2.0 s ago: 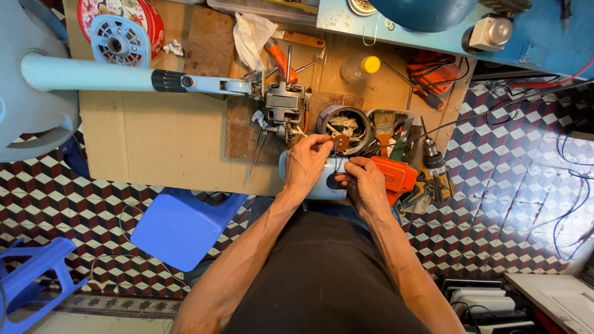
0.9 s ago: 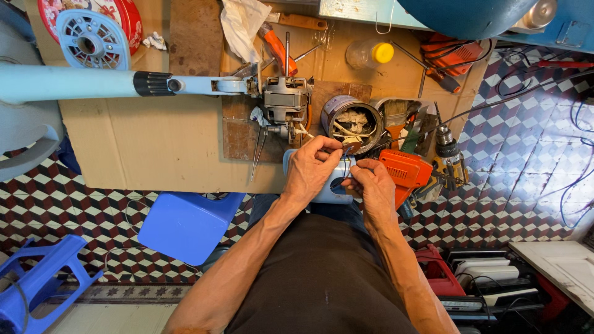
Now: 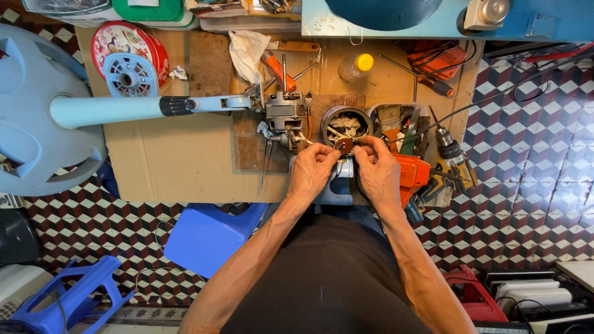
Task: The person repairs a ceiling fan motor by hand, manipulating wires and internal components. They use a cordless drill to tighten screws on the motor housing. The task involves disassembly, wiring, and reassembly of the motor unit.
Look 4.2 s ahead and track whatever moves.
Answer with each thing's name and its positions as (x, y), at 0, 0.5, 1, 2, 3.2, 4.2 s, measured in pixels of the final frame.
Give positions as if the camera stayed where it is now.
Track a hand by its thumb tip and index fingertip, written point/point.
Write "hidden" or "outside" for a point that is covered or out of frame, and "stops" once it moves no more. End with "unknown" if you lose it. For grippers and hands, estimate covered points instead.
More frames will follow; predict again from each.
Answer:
light blue vented motor cover: (332, 184) (332, 184) (332, 184) (332, 184) (306, 175) (319, 184)
left hand: (336, 152)/(332, 156) (334, 149)/(332, 155) (333, 148)/(331, 156) (340, 152)/(336, 155) (349, 176)/(342, 149) (324, 147)/(321, 134)

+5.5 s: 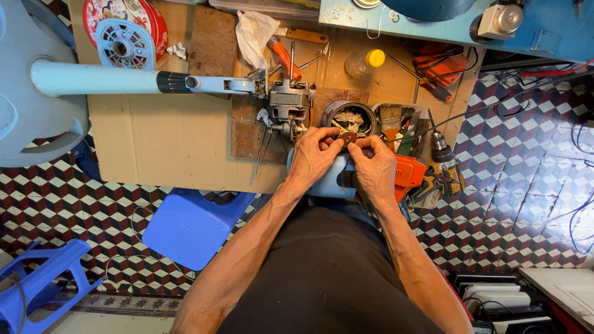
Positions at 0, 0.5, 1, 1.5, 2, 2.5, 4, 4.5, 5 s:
short grey sleeved wire: hidden hidden hidden hidden hidden hidden (285, 141) (269, 158) (276, 159)
left hand: (340, 143)/(335, 131) (318, 144)/(320, 134) (281, 132)/(286, 130) (249, 134)/(255, 133) (290, 137)/(285, 146) (304, 141)/(288, 144) (282, 146)/(277, 144) (254, 175)/(250, 179) (247, 191)/(253, 195)

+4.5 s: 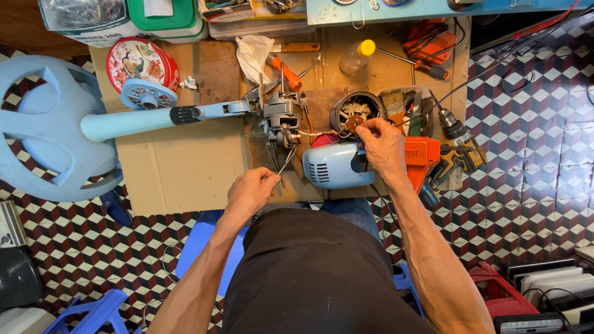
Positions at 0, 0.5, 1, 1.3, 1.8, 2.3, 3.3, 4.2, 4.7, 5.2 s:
short grey sleeved wire: (287, 161) (293, 155) (400, 164) (406, 153) (372, 131) (363, 112) (377, 111) stops
left hand: (276, 178)/(274, 184) (273, 187)/(278, 192) (360, 184)/(363, 179) (346, 136)/(341, 117) (339, 133)/(335, 129) (336, 127)/(336, 130) (339, 122)/(340, 119) (337, 122)/(341, 122) (339, 125)/(339, 122) (342, 127)/(339, 123)
right hand: (359, 128)/(360, 129) (358, 130)/(358, 129) (369, 172)/(358, 168) (387, 154)/(380, 151) (357, 148)/(360, 144) (348, 135)/(350, 137) (357, 133)/(358, 135) stops

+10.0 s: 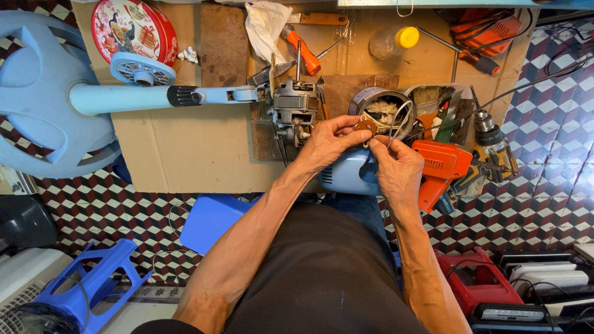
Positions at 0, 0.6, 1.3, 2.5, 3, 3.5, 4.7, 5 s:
short grey sleeved wire: (402, 115) (438, 145) (441, 161) (432, 152) (415, 161) (410, 166) (390, 168) (428, 170)
right hand: (375, 141)/(372, 140) (413, 134)/(399, 127) (386, 133)/(392, 127) (378, 130)/(380, 128) (373, 132)/(375, 131) (370, 133)/(372, 131) (369, 128)/(372, 123) (383, 134)/(383, 127)

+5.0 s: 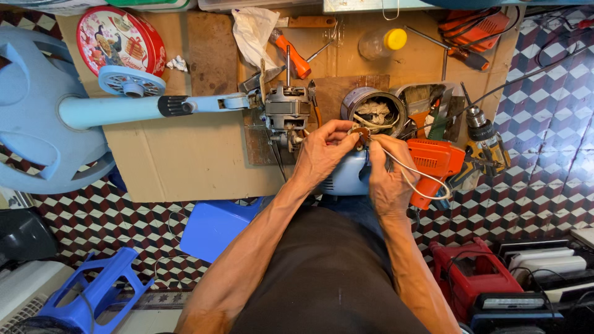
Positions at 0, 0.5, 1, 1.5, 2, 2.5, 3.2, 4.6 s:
short grey sleeved wire: (422, 181) (403, 172) (383, 188) (384, 140) (378, 142) (366, 148) (357, 147) (357, 147)
right hand: (377, 146)/(376, 139) (387, 157)/(384, 145) (393, 159)/(389, 148) (363, 148)/(364, 144) (379, 152)/(366, 158) (366, 155)/(372, 134) (355, 153)/(364, 132) (356, 152)/(365, 135)

